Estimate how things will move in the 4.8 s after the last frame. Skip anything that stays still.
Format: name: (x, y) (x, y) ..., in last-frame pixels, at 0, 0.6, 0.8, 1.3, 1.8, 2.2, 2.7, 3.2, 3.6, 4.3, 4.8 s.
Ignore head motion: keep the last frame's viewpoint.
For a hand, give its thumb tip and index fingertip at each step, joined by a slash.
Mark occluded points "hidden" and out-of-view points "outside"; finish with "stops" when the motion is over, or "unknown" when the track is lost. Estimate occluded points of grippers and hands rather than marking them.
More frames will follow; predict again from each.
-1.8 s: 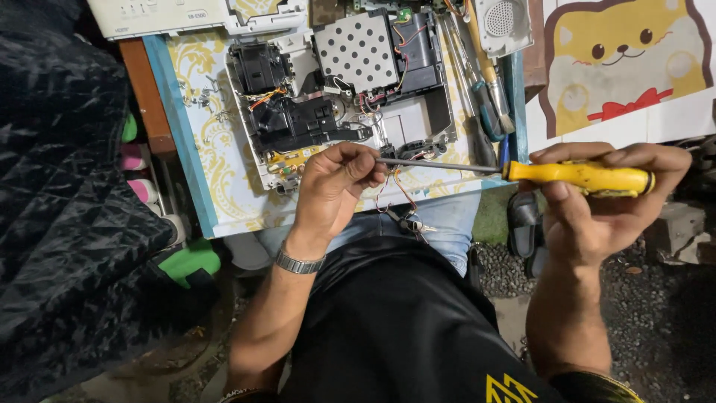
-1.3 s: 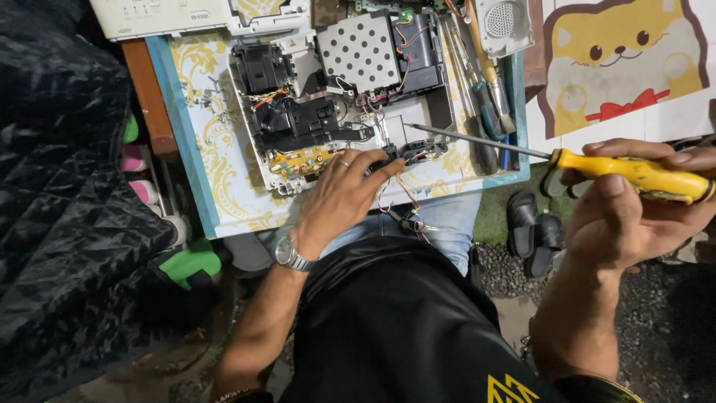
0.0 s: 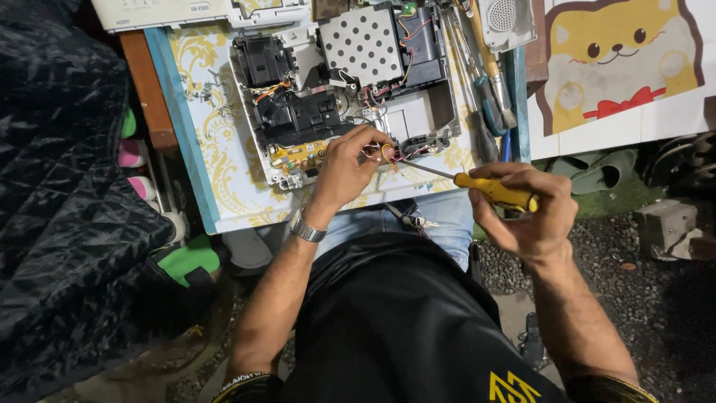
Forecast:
yellow-handled screwdriver: (475, 186) (427, 186) (397, 191) (387, 197) (384, 200) (394, 201) (373, 197) (401, 199) (408, 200) (537, 138) (471, 132)
thin orange and brown wires with white connectors: (381, 153) (372, 171) (373, 175) (365, 190) (365, 190) (365, 190) (365, 190) (365, 190) (365, 190) (405, 179) (386, 166)
left hand: (392, 149)/(391, 146) (383, 167)/(384, 145) (381, 167)/(384, 138) (317, 165)/(324, 149) (367, 174)/(368, 152) (343, 168)/(347, 153) (361, 179)/(360, 161) (367, 169)/(364, 158) (370, 168)/(365, 160) (395, 174)/(391, 151) (383, 156)/(393, 152)
right hand: (475, 190)/(510, 183) (421, 214)/(472, 192) (425, 201)/(458, 194) (421, 196)/(444, 170) (429, 201)/(442, 188) (412, 196)/(455, 189) (415, 202)/(430, 184) (419, 184)/(467, 177) (408, 178)/(451, 175) (545, 147)/(556, 135) (468, 156)/(471, 129)

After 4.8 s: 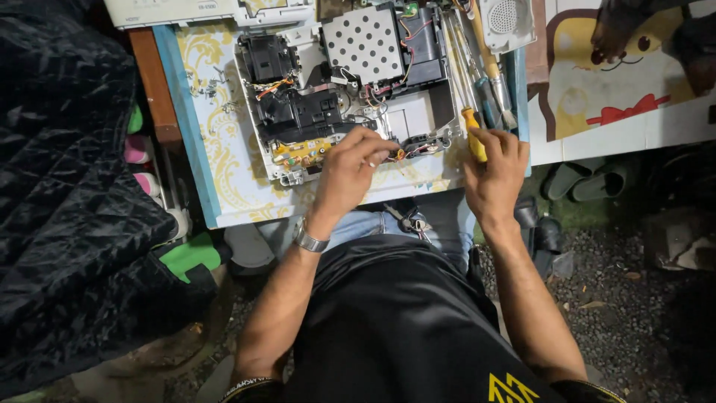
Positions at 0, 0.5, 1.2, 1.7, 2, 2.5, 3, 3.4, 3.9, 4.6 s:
yellow-handled screwdriver: (473, 129) (454, 120) stops
left hand: (386, 152)/(396, 149) (381, 152)/(382, 143) (365, 139)/(378, 144) (392, 158)/(405, 141) (385, 176)/(401, 133) (401, 174)/(398, 138) (385, 168)/(395, 152) (389, 164)/(392, 145) (389, 159)/(391, 149) (399, 165)/(405, 161)
right hand: (471, 156)/(474, 129) (403, 180)/(390, 150) (421, 186)/(414, 177) (398, 178)/(388, 169) (397, 183)/(387, 172) (396, 179)/(390, 162) (405, 153)/(396, 148) (413, 150)/(408, 143) (407, 152)/(410, 137) (389, 143)/(393, 141)

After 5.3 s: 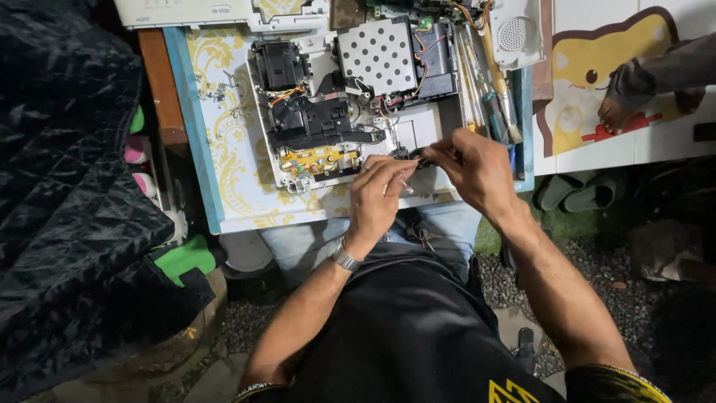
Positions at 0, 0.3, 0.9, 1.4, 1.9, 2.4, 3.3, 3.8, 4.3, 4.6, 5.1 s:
black projector lens and optical assembly: hidden hidden outside outside outside outside outside outside (294, 122) (269, 167) (288, 174)
thin orange and brown wires with white connectors: (407, 179) (421, 180) (414, 165) (415, 175) (423, 168) (430, 174) (430, 185) stops
left hand: (404, 171)/(417, 162) (412, 169)/(410, 164) (414, 179)/(415, 175) (413, 170)/(416, 170) (420, 175)/(419, 178) (428, 178)/(426, 174) (297, 177)/(303, 161) (292, 178)/(300, 161) (271, 200)/(275, 176) (268, 214)/(264, 210) (276, 220)/(272, 221)
right hand: (426, 155)/(435, 150) (427, 197)/(428, 191) (415, 150)/(426, 147) (416, 191)/(412, 186) (430, 162)/(438, 159) (453, 138)/(465, 121) (443, 11)/outside outside (344, 188)/(343, 108) (320, 221)/(315, 155) (377, 128)/(402, 105)

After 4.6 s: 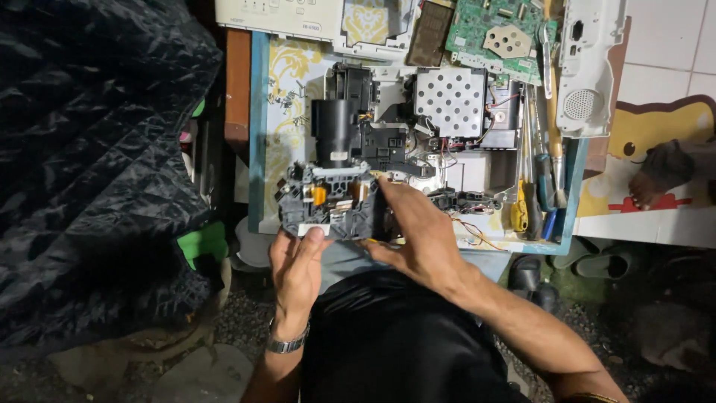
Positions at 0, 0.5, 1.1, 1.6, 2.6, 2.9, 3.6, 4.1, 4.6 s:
black projector lens and optical assembly: (333, 185) (341, 191) (386, 171) (399, 147) (387, 147) stops
left hand: (320, 228)/(315, 223) (320, 232)/(314, 233) (367, 199)/(358, 208) (370, 177)/(367, 174) (361, 171)/(355, 169) (369, 173)/(354, 163) (370, 176)/(356, 164) (370, 174)/(354, 165) (363, 174)/(363, 172)
right hand: (366, 245)/(380, 183) (436, 167)/(468, 151) (468, 143)/(475, 135) (482, 131)/(476, 122) (439, 199)/(445, 149) (442, 142)/(447, 129) (442, 211)/(441, 141) (448, 209)/(437, 142) (436, 207)/(432, 145)

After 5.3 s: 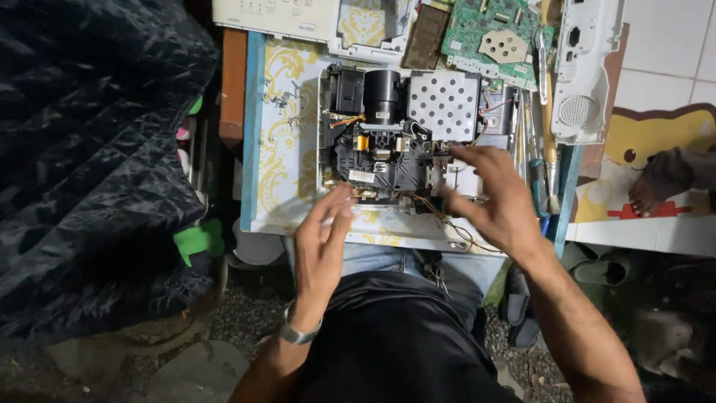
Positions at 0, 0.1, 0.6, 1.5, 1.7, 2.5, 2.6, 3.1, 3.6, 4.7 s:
black projector lens and optical assembly: (383, 150) (383, 150) (373, 145) (378, 141) (379, 142) (382, 141) (370, 148) (362, 137) stops
left hand: (348, 210)/(340, 187) (343, 210)/(340, 188) (299, 195)/(304, 182) (331, 173)/(334, 163) (340, 167)/(335, 159) (358, 184)/(357, 174) (394, 195)/(402, 185) (325, 171)/(317, 154) (315, 140)/(290, 120) (336, 166)/(324, 142)
right hand: (444, 194)/(450, 156) (461, 180)/(466, 160) (405, 143)/(400, 116) (466, 162)/(469, 161) (442, 175)/(445, 172) (443, 189)/(447, 164) (435, 192)/(438, 165) (404, 205)/(438, 167) (444, 207)/(501, 146) (426, 180)/(445, 156)

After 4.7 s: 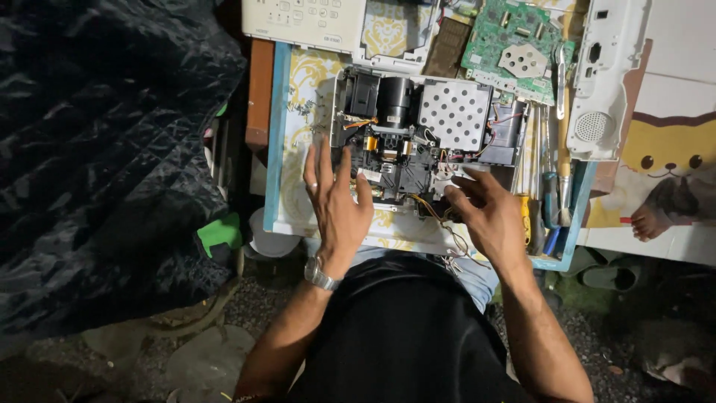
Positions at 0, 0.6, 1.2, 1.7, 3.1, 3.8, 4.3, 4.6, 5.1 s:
left hand: (359, 176)/(349, 152) (366, 180)/(349, 154) (356, 178)/(351, 155) (360, 173)/(350, 153) (381, 169)/(356, 152) (391, 174)/(351, 148) (385, 170)/(345, 142) (377, 156)/(323, 132) (370, 151)/(331, 131)
right hand: (444, 193)/(463, 169) (439, 198)/(454, 171) (448, 194)/(458, 169) (448, 197)/(457, 175) (451, 217)/(454, 199) (440, 204)/(448, 193) (440, 200)/(451, 194) (441, 196)/(458, 194) (473, 184)/(527, 152)

